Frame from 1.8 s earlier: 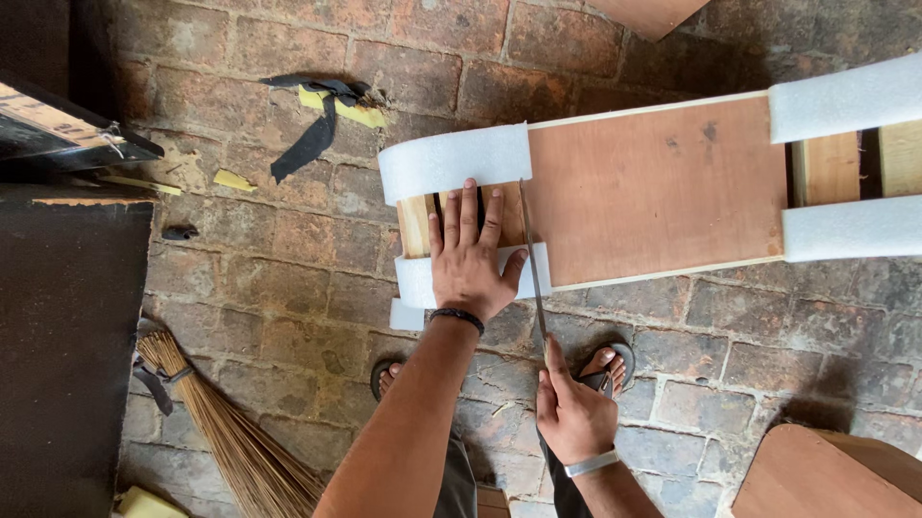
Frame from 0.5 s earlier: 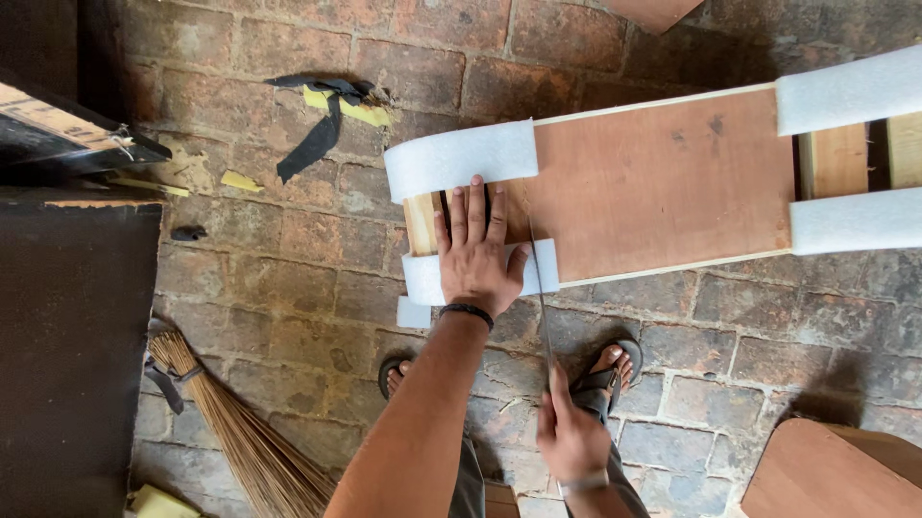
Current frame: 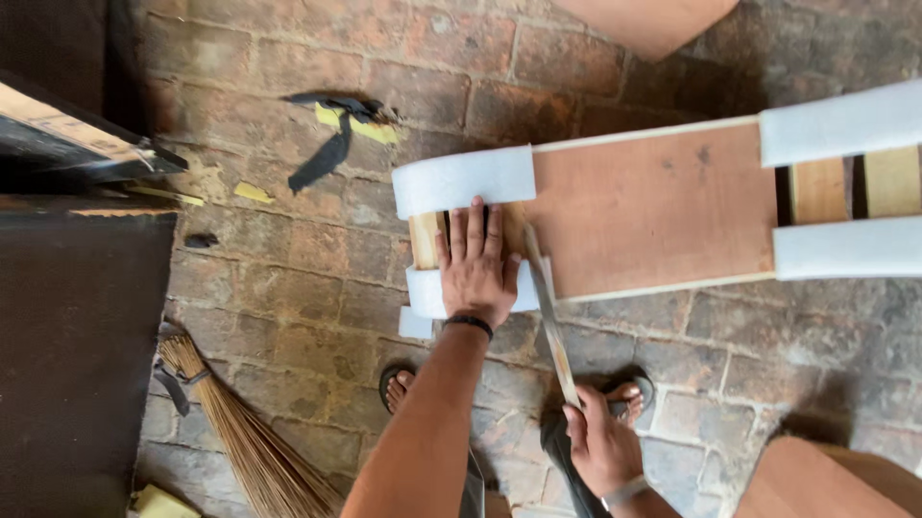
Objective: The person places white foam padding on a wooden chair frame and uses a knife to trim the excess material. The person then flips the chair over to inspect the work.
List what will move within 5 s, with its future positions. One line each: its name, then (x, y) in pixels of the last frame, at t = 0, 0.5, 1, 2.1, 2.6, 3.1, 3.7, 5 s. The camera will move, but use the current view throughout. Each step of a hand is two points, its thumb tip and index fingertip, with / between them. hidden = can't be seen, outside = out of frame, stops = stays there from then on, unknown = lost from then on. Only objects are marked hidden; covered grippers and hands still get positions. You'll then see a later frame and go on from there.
long metal knife: (550, 319) (462, 242) (450, 199) outside outside (506, 53) (484, 107) (531, 118)
rectangular white foam offcut: (545, 281) (527, 254) (512, 231) outside stops
thin white foam offcut: hidden hidden hidden (491, 61) (355, 114) (205, 171) stops
left hand: (513, 256)/(493, 204) (481, 255)/(469, 202) (474, 193)/(453, 147) (485, 149)/(451, 96) (480, 150)/(446, 95) (482, 118)/(467, 70) (478, 119)/(467, 67) (471, 109)/(467, 54)
right hand: (574, 412)/(583, 390) (506, 307)/(520, 246) (515, 234)/(525, 216) (494, 69)/(499, 42) (527, 11)/outside (510, 155)/(521, 111) (494, 175)/(497, 124) (541, 175)/(547, 144)

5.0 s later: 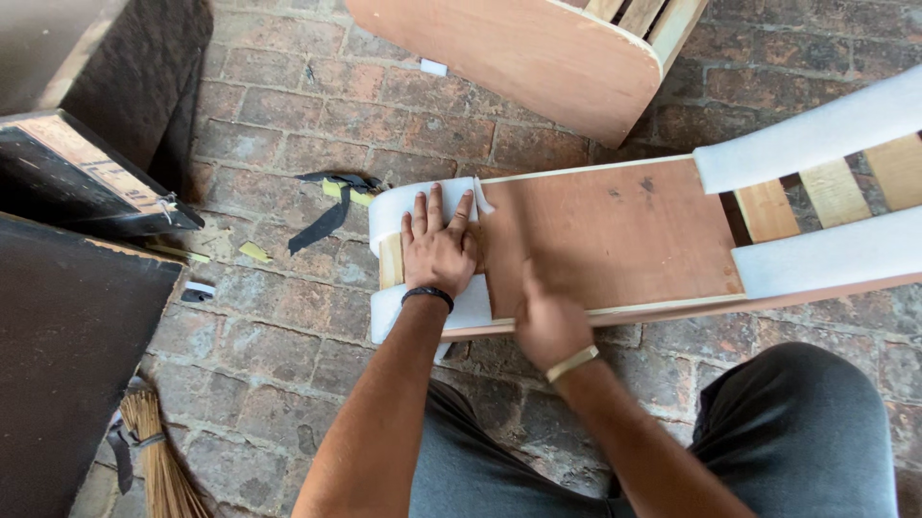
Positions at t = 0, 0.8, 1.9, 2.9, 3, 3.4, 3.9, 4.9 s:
long metal knife: (520, 245) (466, 112) (744, 203) (724, 202) (722, 221) (733, 253) (731, 244) (818, 314)
thin white foam offcut: (483, 197) (488, 172) (408, 48) stops
left hand: (467, 231)/(468, 189) (465, 229)/(466, 187) (690, 251)/(692, 199) (690, 261)/(704, 202) (691, 259)/(707, 199) (688, 263)/(703, 203) (682, 266)/(701, 205) (708, 249)/(720, 217)
right hand: (528, 296)/(534, 269) (506, 173)/(516, 166) (749, 283)/(763, 244) (735, 297)/(741, 258) (733, 307)/(735, 271) (736, 337)/(744, 302) (740, 345)/(743, 315) (799, 425)/(844, 395)

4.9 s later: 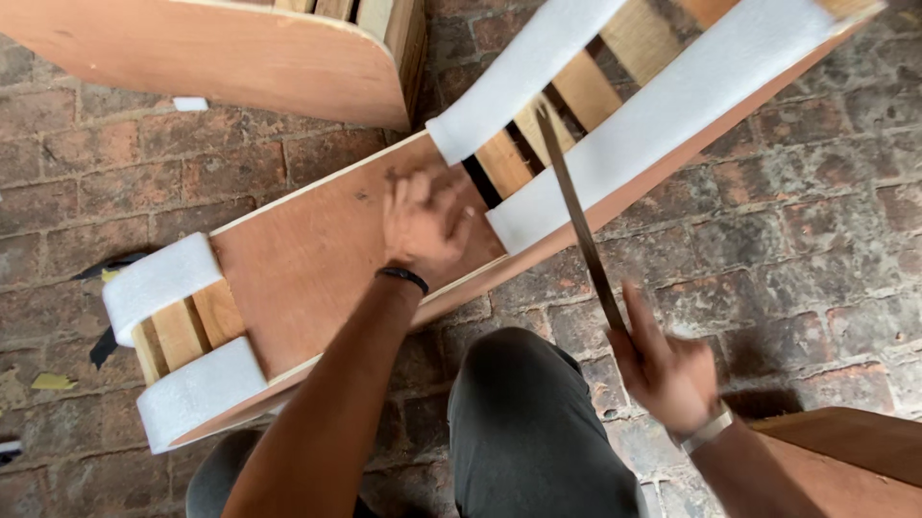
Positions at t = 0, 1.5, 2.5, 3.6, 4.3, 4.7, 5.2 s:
long metal knife: (581, 223) (495, 53) (493, 37) (477, 41) (473, 70) (468, 76) (468, 57)
short white foam strip: hidden (489, 228) (353, 183) (353, 183) (345, 271) (335, 298) (70, 391)
short white foam strip: hidden (437, 131) (433, 112) (309, 166) (317, 416) stops
left hand: (471, 208)/(467, 172) (469, 224)/(468, 222) (455, 150)/(436, 123) (284, 178)/(300, 166) (323, 304)/(331, 278) (346, 306)/(329, 289) (86, 410)/(82, 399)
right hand: (613, 334)/(630, 288) (518, 133)/(525, 95) (521, 128)/(528, 86) (516, 130)/(522, 91) (509, 141)/(513, 101) (505, 144)/(509, 105) (511, 130)/(512, 92)

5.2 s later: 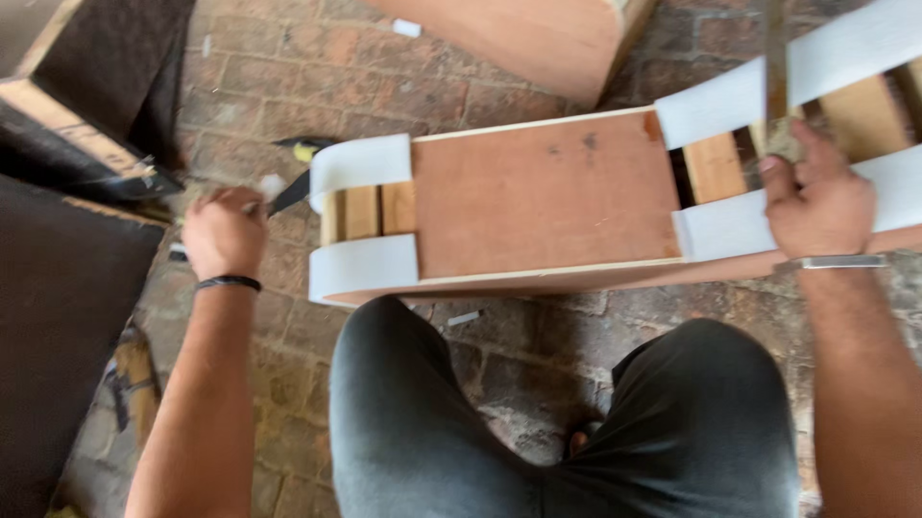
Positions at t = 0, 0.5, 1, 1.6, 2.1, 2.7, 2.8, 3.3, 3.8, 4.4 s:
long metal knife: (777, 69) (762, 93) (782, 102) (776, 104) (772, 101) (767, 113) (769, 111) (793, 98) (684, 89) (634, 99)
short white foam strip: (269, 189) (236, 267) stops
thin white foam offcut: (680, 235) (680, 235) (680, 249) (669, 245) (664, 245) (665, 254) (664, 257) (641, 231) (565, 213) (555, 242)
left hand: (255, 212)/(257, 201) (478, 194)/(484, 174) (662, 236)/(683, 224) (658, 219)/(663, 224) (658, 219)/(666, 214) (649, 251)/(647, 240) (643, 260)/(643, 251) (614, 233)/(614, 231) (540, 234)/(544, 226) (542, 264)/(546, 249)
right hand: (769, 161)/(800, 125) (754, 178)/(781, 146) (761, 188)/(794, 153) (753, 181)/(785, 146) (751, 181)/(784, 148) (750, 180)/(781, 147) (750, 180)/(782, 145) (766, 174)/(797, 145) (604, 210)/(600, 213) (564, 224)/(558, 213)

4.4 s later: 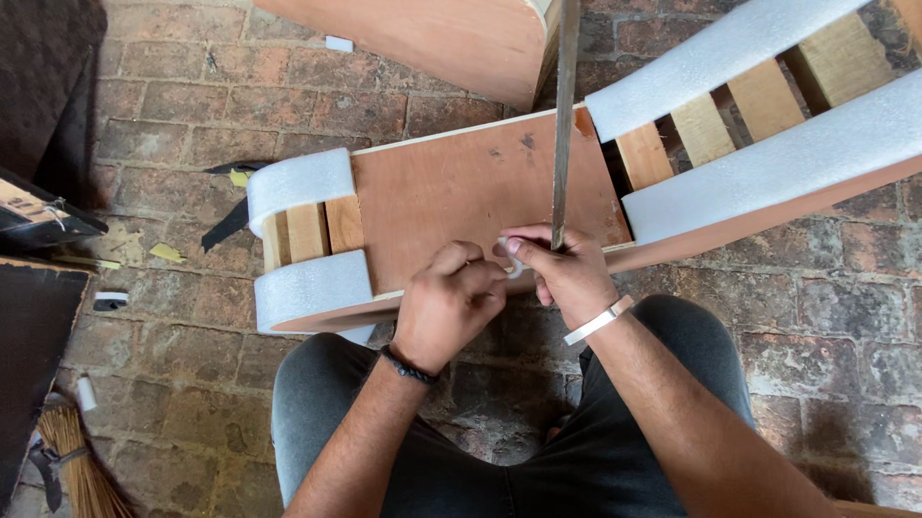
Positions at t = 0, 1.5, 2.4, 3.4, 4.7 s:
long metal knife: (565, 122) (530, 129) hidden hidden hidden
wooden chair frame with white foam padding: (483, 199) (483, 199) (515, 162) (171, 184) (171, 184)
thin white foam offcut: (511, 265) (222, 261) hidden hidden hidden
left hand: (499, 289)/(500, 275) (172, 279)/(121, 234) (404, 278)/(344, 236) unknown
right hand: (517, 247)/(509, 236) (524, 227)/(516, 229) (627, 235)/(611, 230) unknown

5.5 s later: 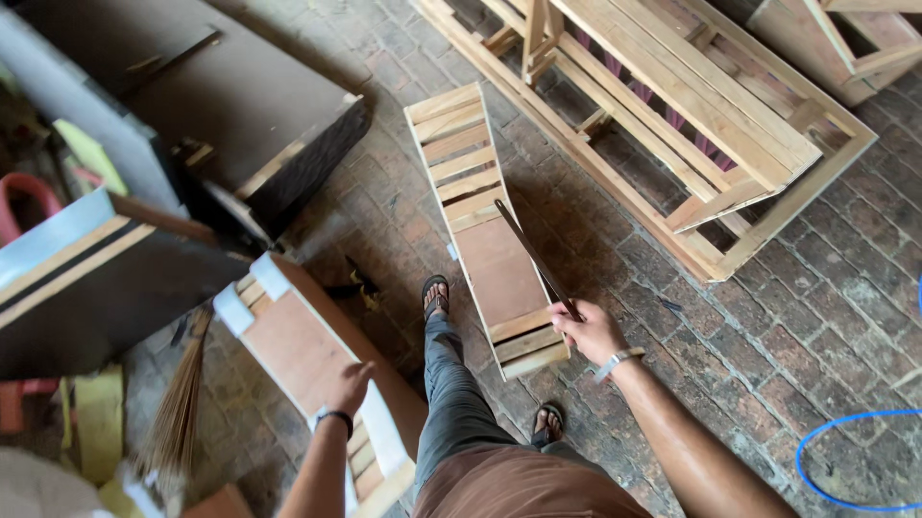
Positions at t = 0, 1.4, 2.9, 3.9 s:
long metal knife: (537, 259) (562, 241) (570, 306) outside
bare wooden chair frame: (493, 252) (520, 202) (509, 263) (502, 338)
left hand: (376, 359)/(372, 362) (454, 189)/(438, 162) (414, 236)/(408, 202) (618, 395)/(628, 369)
right hand: (557, 317)/(553, 311) (544, 280)/(545, 281) (559, 352)/(559, 351) outside

